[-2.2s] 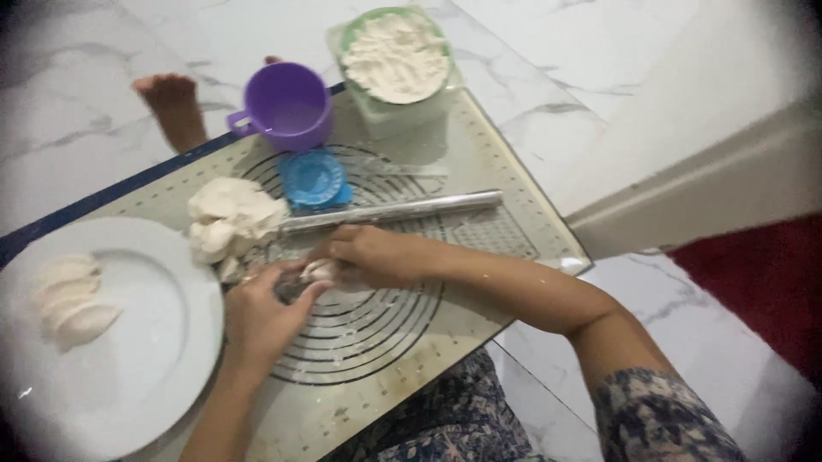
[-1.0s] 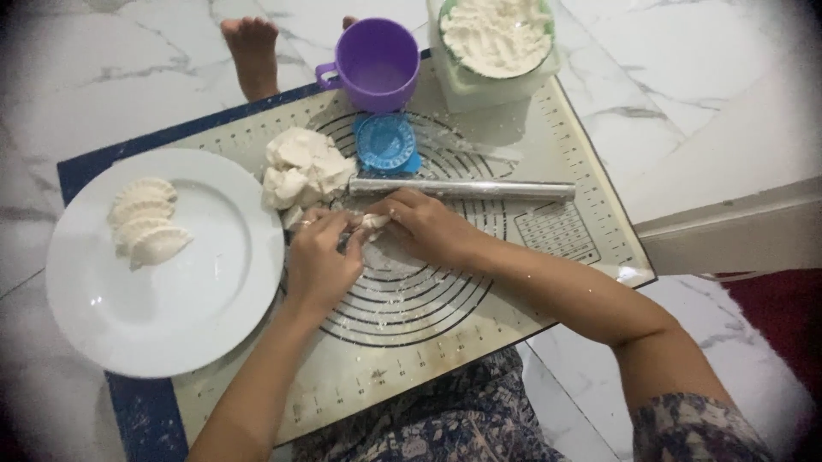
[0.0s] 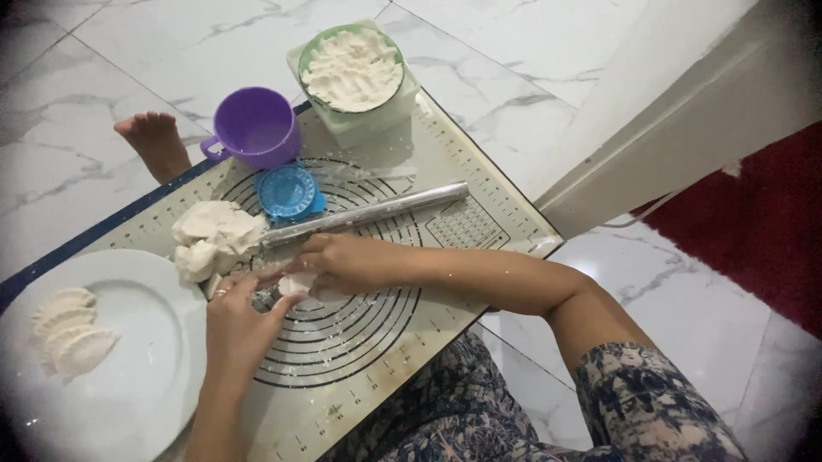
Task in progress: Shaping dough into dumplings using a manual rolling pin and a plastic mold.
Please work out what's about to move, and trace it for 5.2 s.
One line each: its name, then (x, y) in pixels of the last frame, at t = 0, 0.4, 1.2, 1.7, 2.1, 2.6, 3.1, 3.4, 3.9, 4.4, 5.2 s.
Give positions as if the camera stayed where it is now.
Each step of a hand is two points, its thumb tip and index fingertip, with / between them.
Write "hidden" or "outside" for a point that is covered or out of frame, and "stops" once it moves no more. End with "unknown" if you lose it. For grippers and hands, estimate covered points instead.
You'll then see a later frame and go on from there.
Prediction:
small piece of white dough: (295, 285) (297, 277) (290, 269) (301, 271) (296, 266) (288, 263) (282, 261) (285, 265) (277, 267) (282, 267) (299, 270)
left hand: (299, 295)/(271, 278) (286, 288)/(284, 274) (285, 280)/(277, 273) (288, 277)/(280, 271) (287, 272)/(282, 257) (288, 278)/(268, 242) (280, 275)/(272, 252) (291, 281)/(271, 253) (274, 269)/(269, 256) (272, 269)/(267, 257) (294, 285)/(288, 267)
right hand: (311, 291)/(293, 272) (302, 282)/(292, 268) (299, 270)/(281, 261) (320, 272)/(292, 265) (315, 271)/(278, 255) (295, 277)/(270, 253) (281, 268)/(262, 251) (294, 271)/(274, 252) (283, 270)/(275, 261) (292, 264)/(279, 260) (309, 277)/(295, 262)

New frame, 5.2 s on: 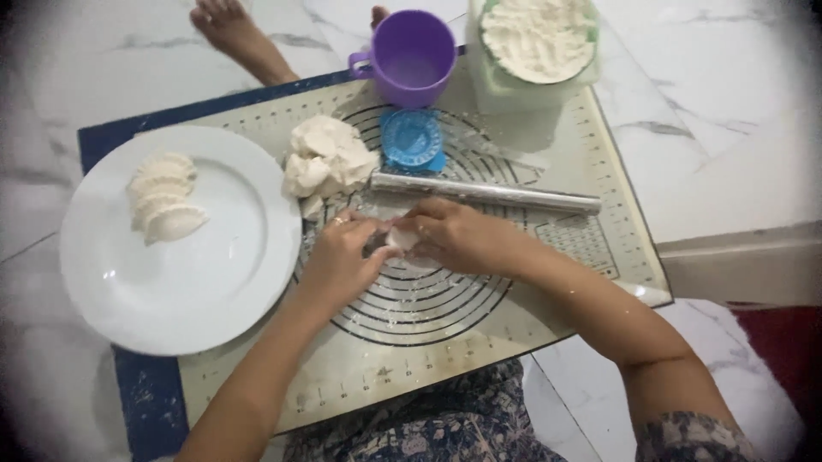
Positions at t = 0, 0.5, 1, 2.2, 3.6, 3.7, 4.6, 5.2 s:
small piece of white dough: (401, 239) (395, 237) (395, 234) (400, 228) (397, 217) stops
left hand: (387, 250)/(387, 230) (380, 241)/(380, 232) (376, 237)/(380, 230) (384, 225)/(381, 203) (380, 223)/(382, 217) (379, 221)/(383, 217) (373, 232)/(378, 227) (373, 233)/(379, 217)
right hand: (412, 251)/(403, 230) (409, 244)/(407, 233) (406, 240)/(408, 228) (425, 238)/(404, 217) (392, 227)/(387, 205) (391, 226)/(387, 204) (442, 180)/(380, 158) (424, 224)/(387, 197)

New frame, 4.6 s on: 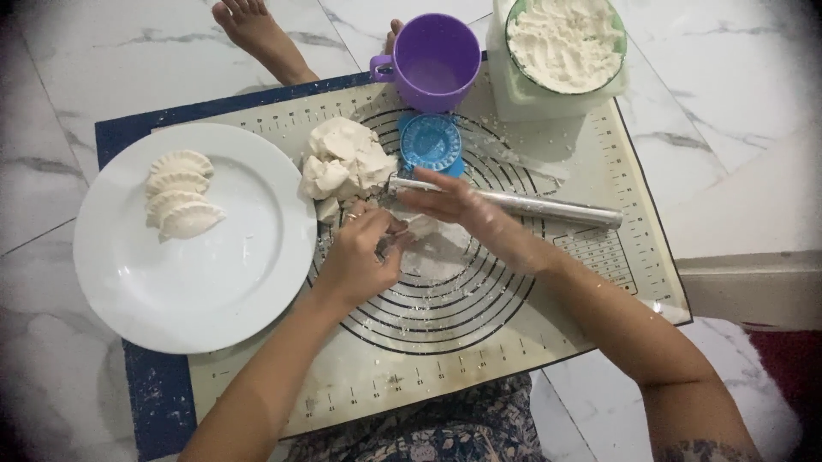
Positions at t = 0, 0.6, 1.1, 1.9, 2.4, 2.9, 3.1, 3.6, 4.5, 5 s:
small piece of white dough: (420, 226) (422, 228) (420, 227) (415, 225) (418, 228) (417, 240) (414, 240) (416, 240) (410, 230) (403, 235)
left hand: (395, 239)/(401, 234) (395, 240)/(403, 224) (402, 239)/(403, 218) (431, 242)/(423, 233) (408, 227)/(409, 221) (413, 240)/(408, 223) (412, 246)/(400, 225) (409, 241)/(399, 227) (401, 228)/(399, 228) (396, 239)/(384, 228)
right hand: (480, 194)/(409, 165) (453, 236)/(415, 206) (449, 222)/(414, 189) (425, 229)/(413, 194) (430, 224)/(416, 200) (430, 246)/(418, 232) (436, 257)/(422, 245) (433, 259)/(411, 222) (417, 231)/(408, 224) (421, 239)/(410, 229)

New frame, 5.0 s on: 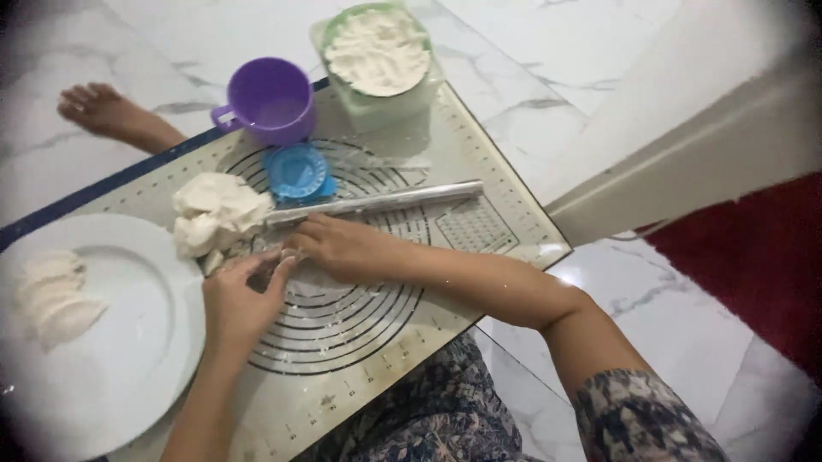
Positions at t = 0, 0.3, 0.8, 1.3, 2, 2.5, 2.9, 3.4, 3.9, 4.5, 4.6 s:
small piece of white dough: (290, 255) (297, 262) (306, 263) (302, 262) (293, 262) (288, 259) (289, 253) (307, 257) (307, 260) (292, 257) (291, 256)
left hand: (288, 261)/(276, 255) (290, 266)/(274, 260) (304, 276)/(281, 259) (297, 279)/(281, 258) (284, 277)/(281, 260) (277, 277)/(277, 259) (277, 268)/(276, 260) (281, 268)/(278, 249) (315, 276)/(286, 256) (285, 275)/(279, 257) (286, 274)/(277, 258)
right hand: (303, 254)/(292, 248) (320, 258)/(299, 253) (321, 273)/(302, 251) (310, 274)/(298, 250) (303, 275)/(295, 252) (303, 272)/(293, 248) (297, 273)/(294, 242) (337, 271)/(313, 249) (319, 279)/(292, 244) (309, 269)/(291, 245) (306, 267)/(294, 245)

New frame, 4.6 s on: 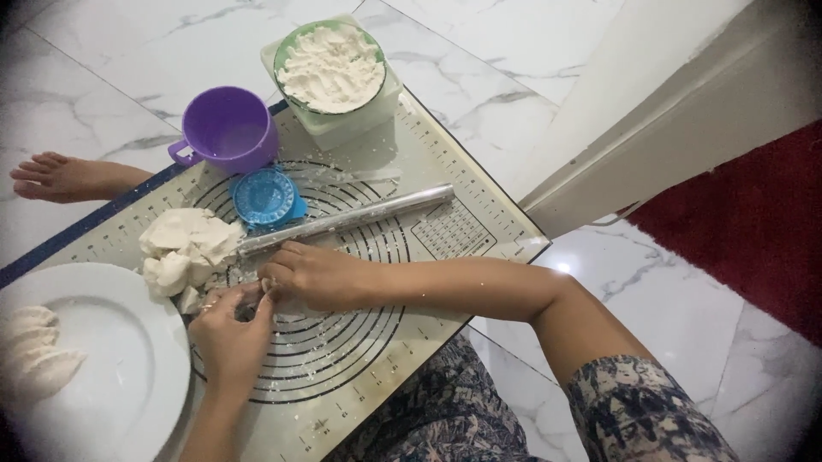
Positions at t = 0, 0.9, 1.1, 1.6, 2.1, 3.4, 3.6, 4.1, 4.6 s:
small piece of white dough: (267, 285) (268, 282) (269, 282) (273, 288) (290, 283) (275, 284) (275, 282) (276, 288) (286, 282)
left hand: (266, 303)/(255, 288) (276, 291)/(258, 287) (273, 293)/(257, 289) (276, 303)/(254, 279) (294, 299)/(276, 277) (265, 289)/(265, 281) (269, 291)/(262, 282) (287, 298)/(262, 276) (288, 293)/(273, 278)
right hand: (283, 294)/(267, 274) (280, 297)/(269, 273) (285, 296)/(269, 275) (292, 301)/(273, 287) (302, 299)/(275, 270) (283, 282)/(266, 278) (290, 277)/(271, 273) (296, 286)/(276, 273) (299, 280)/(292, 277)

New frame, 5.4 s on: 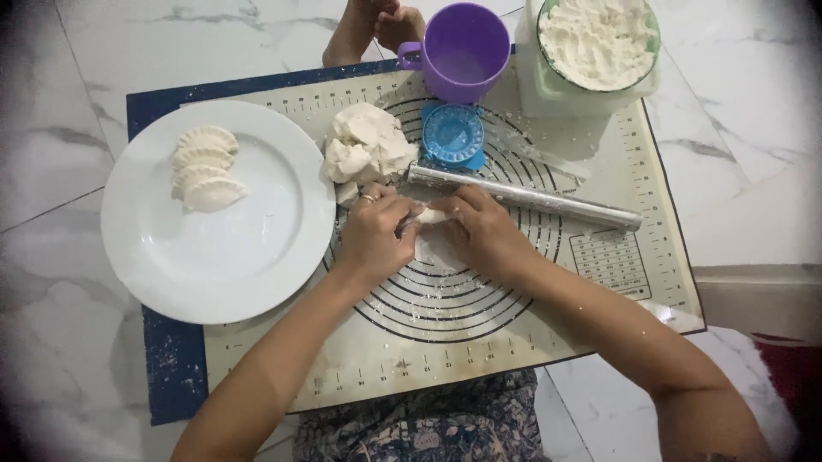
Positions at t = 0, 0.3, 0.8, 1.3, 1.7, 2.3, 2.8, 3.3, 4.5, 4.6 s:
left hand: (421, 220)/(418, 208) (418, 218)/(420, 209) (419, 224)/(417, 207) (430, 245)/(420, 187) (420, 235)/(420, 190) (411, 221)/(419, 191) (412, 225)/(416, 194) (423, 231)/(418, 213) (411, 230)/(408, 217) (408, 229)/(410, 215)
right hand: (446, 217)/(432, 209) (459, 231)/(437, 210) (449, 244)/(426, 206) (452, 246)/(424, 205) (436, 239)/(420, 209) (420, 229)/(413, 208) (425, 225)/(417, 208) (447, 238)/(436, 227) (436, 232)/(437, 214) (433, 229)/(436, 212)

